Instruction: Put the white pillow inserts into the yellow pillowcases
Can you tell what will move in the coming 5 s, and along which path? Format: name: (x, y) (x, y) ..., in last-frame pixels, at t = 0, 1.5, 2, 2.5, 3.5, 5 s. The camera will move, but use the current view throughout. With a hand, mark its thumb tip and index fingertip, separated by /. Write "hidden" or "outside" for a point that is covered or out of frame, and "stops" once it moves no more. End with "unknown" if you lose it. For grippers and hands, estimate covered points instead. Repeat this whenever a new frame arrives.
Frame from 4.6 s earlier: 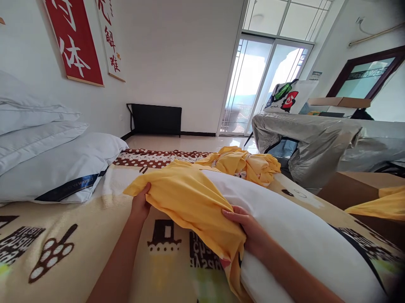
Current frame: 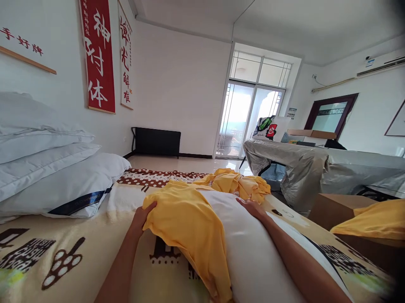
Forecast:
yellow pillowcase: (189, 223) (180, 213) (183, 208) (189, 200) (188, 200) (196, 206)
white pillow insert with navy stripe: (256, 244) (265, 224) (266, 222) (264, 218) (270, 212) (265, 205)
right hand: (236, 199)/(241, 207) (187, 182)/(187, 181) (196, 171)/(207, 174) (209, 161)/(222, 166) (227, 165)/(226, 164) (237, 182)/(235, 184)

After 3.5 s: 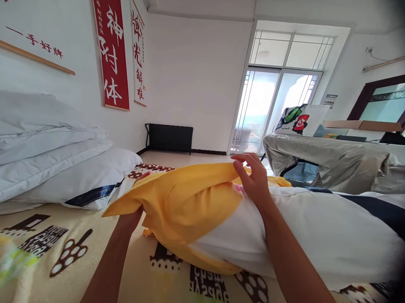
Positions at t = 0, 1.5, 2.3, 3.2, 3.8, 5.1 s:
yellow pillowcase: (187, 205) (196, 212) (181, 220) (181, 201) (196, 204) (212, 207)
white pillow insert with navy stripe: (297, 234) (292, 224) (275, 226) (260, 225) (265, 225) (284, 234)
left hand: (147, 186)/(151, 177) (164, 210)/(161, 211) (162, 202)/(161, 201) (145, 194)/(150, 196) (148, 201)/(150, 203) (151, 199)/(157, 192)
right hand: (238, 164)/(236, 163) (251, 185)/(248, 187) (209, 210)/(196, 194) (168, 222)/(158, 221) (156, 207)/(153, 206) (159, 201)/(148, 188)

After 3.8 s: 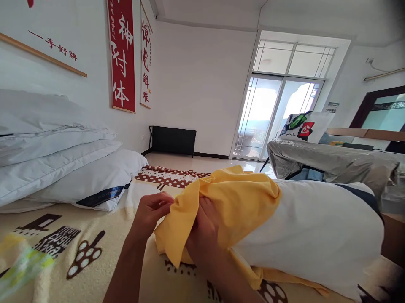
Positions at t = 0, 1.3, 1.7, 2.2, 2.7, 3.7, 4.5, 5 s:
yellow pillowcase: (225, 209) (244, 212) (201, 223) (204, 223) (204, 230) (200, 233) (200, 231) (204, 221)
white pillow insert with navy stripe: (307, 231) (332, 242) (316, 235) (312, 233) (308, 235) (320, 239) (320, 238) (309, 232)
left hand: (175, 204)/(175, 206) (178, 202)/(181, 195) (167, 211)/(170, 198) (180, 211)/(182, 204) (180, 202)/(177, 206) (170, 200)/(167, 193) (147, 194)/(153, 200) (175, 206)/(176, 212)
right hand: (185, 211)/(182, 209) (192, 205)/(181, 191) (197, 178)/(196, 184) (199, 175)/(198, 183) (191, 172)/(191, 183) (179, 180)/(179, 186) (183, 180)/(182, 185) (194, 163)/(202, 173)

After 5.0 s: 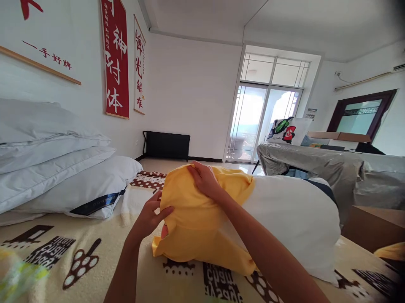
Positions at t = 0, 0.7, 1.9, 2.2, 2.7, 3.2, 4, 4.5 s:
yellow pillowcase: (199, 219) (196, 216) (216, 214) (218, 209) (216, 208) (217, 209) (224, 213) (218, 212)
white pillow insert with navy stripe: (285, 221) (291, 221) (297, 226) (298, 228) (294, 226) (293, 227) (303, 230) (300, 229)
left hand: (173, 207)/(173, 213) (165, 210)/(164, 209) (153, 199)/(149, 200) (160, 199)/(154, 195) (161, 204)/(163, 205) (152, 200)/(153, 201) (155, 211)/(158, 212) (148, 204)/(149, 213)
right hand: (189, 167)/(196, 175) (175, 170)/(184, 178) (178, 198)/(174, 205) (173, 206)/(168, 207) (169, 217)/(178, 213) (169, 217)/(167, 218) (161, 231)/(162, 232) (162, 220)/(162, 220)

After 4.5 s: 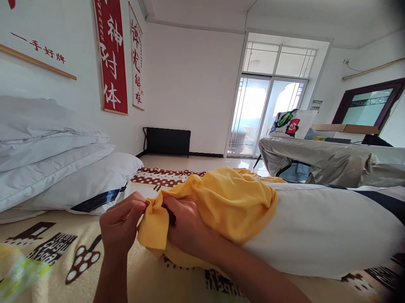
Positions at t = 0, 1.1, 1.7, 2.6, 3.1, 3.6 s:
yellow pillowcase: (218, 209) (201, 221) (201, 214) (199, 213) (208, 218) (225, 224)
white pillow insert with navy stripe: (307, 227) (307, 228) (307, 223) (305, 224) (316, 239) (341, 249)
left hand: (144, 202)/(146, 211) (155, 197)/(155, 196) (163, 201)/(164, 196) (158, 196)/(156, 191) (146, 196)/(141, 192) (172, 211)/(165, 205)
right hand: (159, 218)/(160, 218) (199, 180)/(197, 179) (212, 165)/(222, 175) (214, 165)/(221, 175) (240, 179)/(251, 187) (250, 173)/(256, 181)

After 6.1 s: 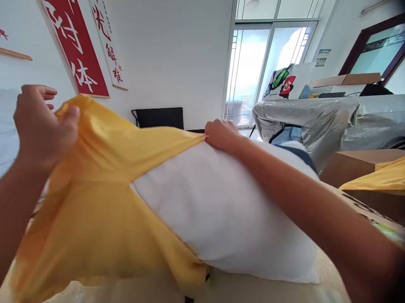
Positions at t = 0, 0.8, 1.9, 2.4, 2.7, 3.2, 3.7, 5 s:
yellow pillowcase: hidden (136, 201) (147, 193) (160, 203) (160, 203) (149, 203) (154, 210) (155, 210)
white pillow insert with navy stripe: hidden (225, 196) (228, 173) (226, 182) (226, 184) (226, 188) (224, 190) (224, 193)

